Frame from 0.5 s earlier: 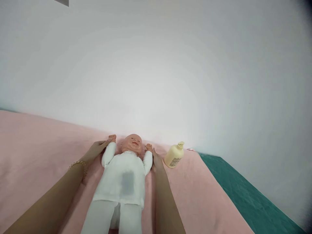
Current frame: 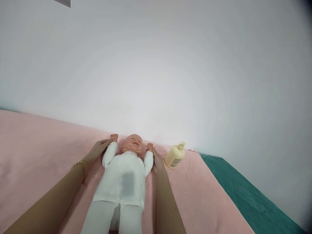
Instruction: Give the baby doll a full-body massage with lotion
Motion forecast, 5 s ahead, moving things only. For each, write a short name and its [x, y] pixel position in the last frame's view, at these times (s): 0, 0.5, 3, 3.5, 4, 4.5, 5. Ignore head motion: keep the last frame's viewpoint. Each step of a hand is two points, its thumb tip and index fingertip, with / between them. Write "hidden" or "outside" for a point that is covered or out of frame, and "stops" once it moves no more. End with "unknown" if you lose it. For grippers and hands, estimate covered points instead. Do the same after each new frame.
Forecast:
right hand: [146, 146]/[146, 145] [161, 153]/[163, 149] [153, 145]/[155, 144] [135, 145]/[137, 142] [157, 146]/[158, 144] [162, 169]/[167, 160] [158, 213]/[167, 192]

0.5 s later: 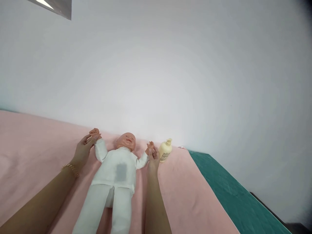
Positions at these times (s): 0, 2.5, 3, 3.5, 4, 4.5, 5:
left hand: [97, 136]/[97, 134] [109, 134]/[108, 142] unknown
right hand: [150, 147]/[152, 144] [144, 142]/[146, 140] [129, 142]/[131, 139] [148, 142]/[149, 141] [149, 159]/[155, 153] [145, 193]/[154, 178] [150, 191]/[157, 183]

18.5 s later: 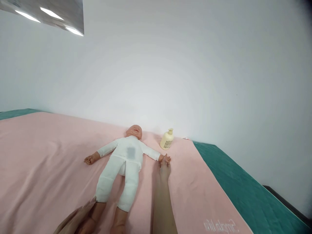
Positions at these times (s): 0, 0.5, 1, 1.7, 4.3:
right hand: [166, 152]/[168, 149] [164, 153]/[164, 148] [154, 153]/[157, 149] [136, 160]/[131, 154] [152, 154]/[156, 150]

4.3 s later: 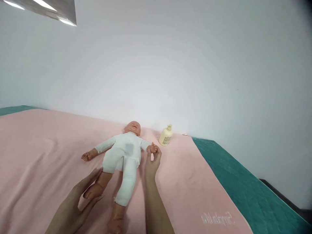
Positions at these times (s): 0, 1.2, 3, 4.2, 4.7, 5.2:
left hand: [94, 190]/[95, 171] [109, 171]/[106, 152] [93, 196]/[91, 173] [108, 167]/[105, 148] unknown
right hand: [150, 150]/[155, 146] [136, 156]/[132, 149] [160, 149]/[160, 147] [141, 152]/[143, 145] [166, 151]/[165, 149] [169, 181]/[169, 175]

